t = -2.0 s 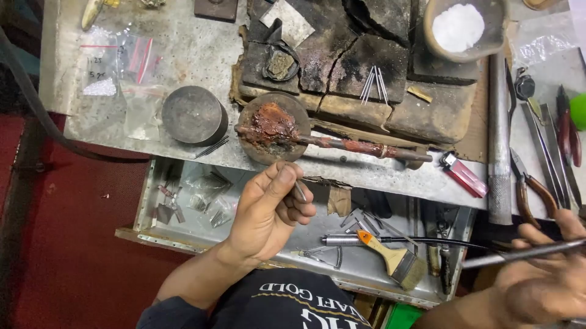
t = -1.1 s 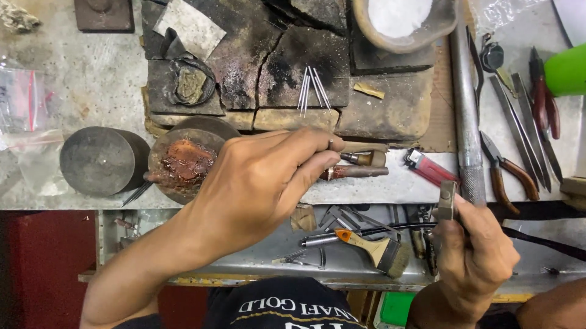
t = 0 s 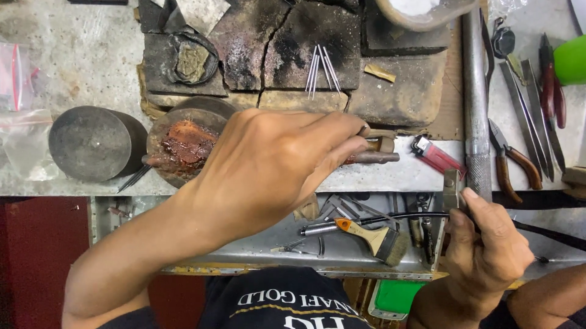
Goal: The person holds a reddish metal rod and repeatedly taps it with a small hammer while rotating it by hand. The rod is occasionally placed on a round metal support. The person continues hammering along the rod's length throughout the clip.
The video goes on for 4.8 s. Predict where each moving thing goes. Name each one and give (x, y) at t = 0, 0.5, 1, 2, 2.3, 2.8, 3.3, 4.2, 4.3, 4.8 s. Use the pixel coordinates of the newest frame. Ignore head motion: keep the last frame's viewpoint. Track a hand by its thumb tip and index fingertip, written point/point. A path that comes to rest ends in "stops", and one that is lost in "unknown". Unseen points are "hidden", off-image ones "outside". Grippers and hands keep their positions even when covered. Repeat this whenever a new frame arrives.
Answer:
small steel hammer: (458, 201) (453, 200) (453, 198) (420, 190) (405, 200) (357, 239) (343, 258) (339, 267) stops
left hand: (359, 144)/(344, 143) (360, 142)/(339, 143) (371, 143)/(351, 141) (346, 137)/(337, 146) (355, 224)/(349, 183) (299, 259)/(315, 251) (296, 248)/(302, 241) (331, 228)/(340, 221) stops
right hand: (458, 210)/(469, 195) (453, 209)/(464, 192) (455, 207)/(465, 191) (424, 196)/(428, 184) (415, 205)/(418, 195) (359, 244)/(357, 231) (345, 259)/(347, 255) (341, 263)/(347, 258) stops

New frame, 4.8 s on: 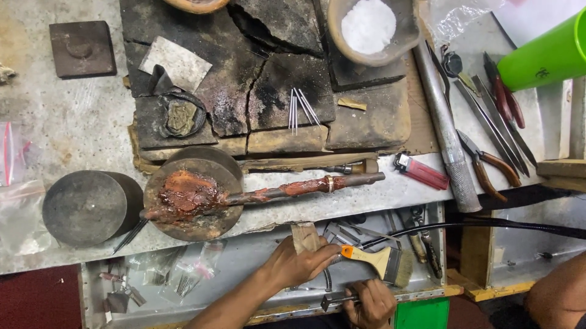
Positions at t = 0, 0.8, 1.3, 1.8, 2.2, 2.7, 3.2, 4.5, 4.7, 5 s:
small steel hammer: (346, 299) (346, 300) (346, 299) (347, 300) (347, 300) (346, 301) (346, 301) (424, 269) (430, 250) (433, 242)
thin steel punch: hidden hidden hidden hidden hidden hidden hidden (342, 172) (339, 153) (334, 148)
left hand: (332, 258)/(338, 249) (329, 257)/(335, 247) (329, 260)/(336, 248) (329, 262)/(338, 250) (329, 261)/(338, 249) (328, 262)/(339, 249) (329, 264)/(340, 249) (345, 188)/(343, 173) (343, 172)/(341, 164) (337, 166)/(337, 157)
right hand: (349, 294)/(352, 285) (348, 293)/(353, 283) (348, 294)/(353, 285) (347, 293)/(353, 285) (347, 293)/(353, 286) (346, 297)/(352, 287) (345, 298)/(352, 288) (409, 258)/(392, 250) (407, 238)/(401, 229) (415, 226)/(417, 224)

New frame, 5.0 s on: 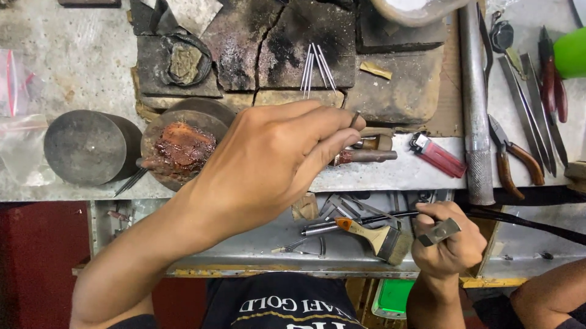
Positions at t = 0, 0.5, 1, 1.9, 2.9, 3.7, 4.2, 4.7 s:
small steel hammer: (439, 230) (430, 229) (425, 226) (420, 225) (464, 199) (409, 139) (419, 137) (413, 162)
thin steel punch: (353, 121) (355, 120) (357, 121) (355, 121) (358, 130) (221, 140) (122, 147) (148, 152)
metal rod coated in red wax: (344, 157) (344, 157) (344, 157) (344, 157) (344, 157) (301, 157) (269, 167) (277, 182)
round metal block with red wax: (184, 145) (184, 145) (184, 145) (184, 145) (184, 145) (184, 145) (195, 157) (200, 179)
left hand: (353, 141)/(355, 131) (353, 136)/(343, 141) (353, 140)/(349, 137) (352, 139)/(339, 144) (354, 143)/(337, 144) (301, 162)/(293, 142) (107, 147)/(139, 141) (139, 150)/(174, 148)
right hand: (423, 212)/(425, 210) (418, 215)/(418, 202) (414, 215)/(414, 201) (415, 220)/(414, 200) (466, 209)/(474, 189) (382, 158)/(389, 142) (384, 157)/(392, 145) (379, 182)/(381, 170)

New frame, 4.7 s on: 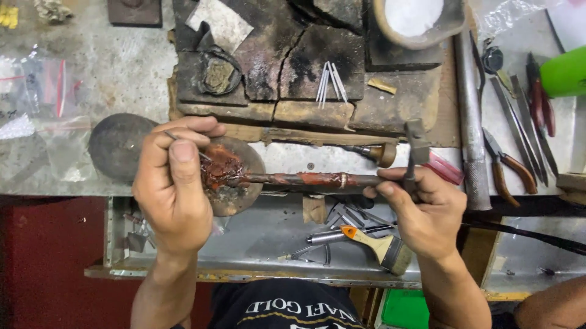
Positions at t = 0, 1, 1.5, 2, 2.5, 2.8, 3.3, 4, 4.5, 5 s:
small steel hammer: (412, 166) (455, 183) (455, 185) (450, 181) (448, 182) (446, 182) (436, 150) (436, 155) (440, 192) (427, 196)
thin steel punch: (187, 146) (356, 145) (350, 139) (348, 144) (349, 143) (348, 143) (351, 146) (359, 144) (356, 145) (353, 146)
metal rod coated in red wax: (291, 179) (332, 155) stops
round metal block with red wax: (223, 175) (226, 139) stops
left hand: (182, 143)/(206, 145) (362, 143)/(350, 153) (356, 138)/(352, 146) (354, 141)/(335, 158) (355, 140)/(342, 155) (355, 141)/(342, 154) (357, 144)/(326, 165) (357, 157)/(326, 169) (340, 152)/(341, 166) (326, 149)/(321, 179)
right hand: (382, 184)/(383, 174) (438, 186)/(440, 178) (443, 191)/(455, 173) (436, 188)/(450, 174) (435, 190)/(445, 172) (433, 188)/(442, 172) (460, 173)/(455, 152) (462, 174)/(450, 154) (467, 211)/(464, 190) (449, 209)/(452, 191)

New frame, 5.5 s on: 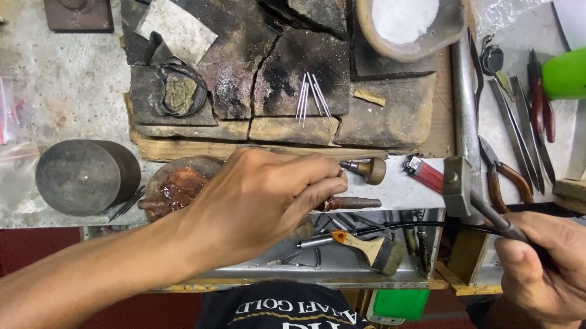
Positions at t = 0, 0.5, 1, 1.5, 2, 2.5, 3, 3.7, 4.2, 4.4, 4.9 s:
small steel hammer: (491, 216) (466, 210) (444, 193) (420, 204) (427, 221) (491, 242) (486, 216) (456, 211) (428, 193) (427, 203) (510, 251)
left hand: (341, 188)/(328, 190) (336, 182)/(311, 197) (339, 182)/(316, 198) (346, 198)/(312, 207) (342, 201)/(328, 197) (343, 202)/(337, 199) (334, 192)/(311, 197) (335, 189)/(315, 197) (341, 189)/(305, 214) (339, 195)/(320, 207) (352, 212)/(328, 212)
right hand: (509, 240)/(490, 233) (488, 233)/(481, 219) (467, 217)/(466, 196) (445, 228)/(444, 198) (460, 249)/(448, 214) (486, 283)/(491, 285) (503, 236)/(491, 237) (477, 233)/(477, 218) (454, 211)/(441, 191) (457, 232)/(447, 201) (548, 282)/(508, 243)

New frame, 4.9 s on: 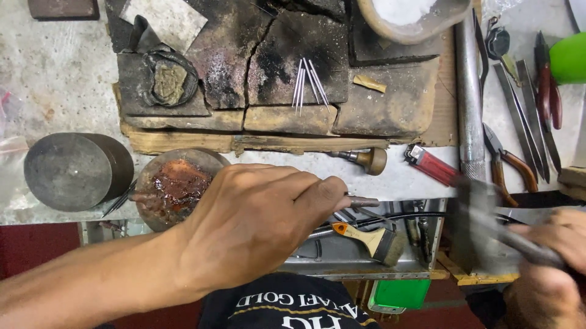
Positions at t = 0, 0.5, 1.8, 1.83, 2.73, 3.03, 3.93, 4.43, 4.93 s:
small steel hammer: (513, 240) (535, 222) (433, 207) (426, 206) (549, 262) (478, 202) (477, 163) (493, 150) (472, 148)
thin steel punch: (328, 172) (321, 175) (317, 183) (317, 184) (316, 190) (306, 192) (66, 215) hidden hidden
left hand: (348, 202)/(323, 202) (323, 186)/(315, 189) (323, 191)/(303, 194) (325, 192)/(304, 195) (329, 201)/(312, 198) (308, 202)/(300, 199) (68, 212)/(95, 199) (56, 226)/(28, 225) (144, 277)/(83, 274)
right hand: (551, 272)/(511, 232) (545, 236)/(540, 269) (469, 234)/(462, 206) (466, 237)/(461, 205) (467, 236)/(465, 223) (444, 223)/(474, 225) (480, 194)/(476, 181) (502, 166)/(514, 170) (242, 247)/(269, 243)

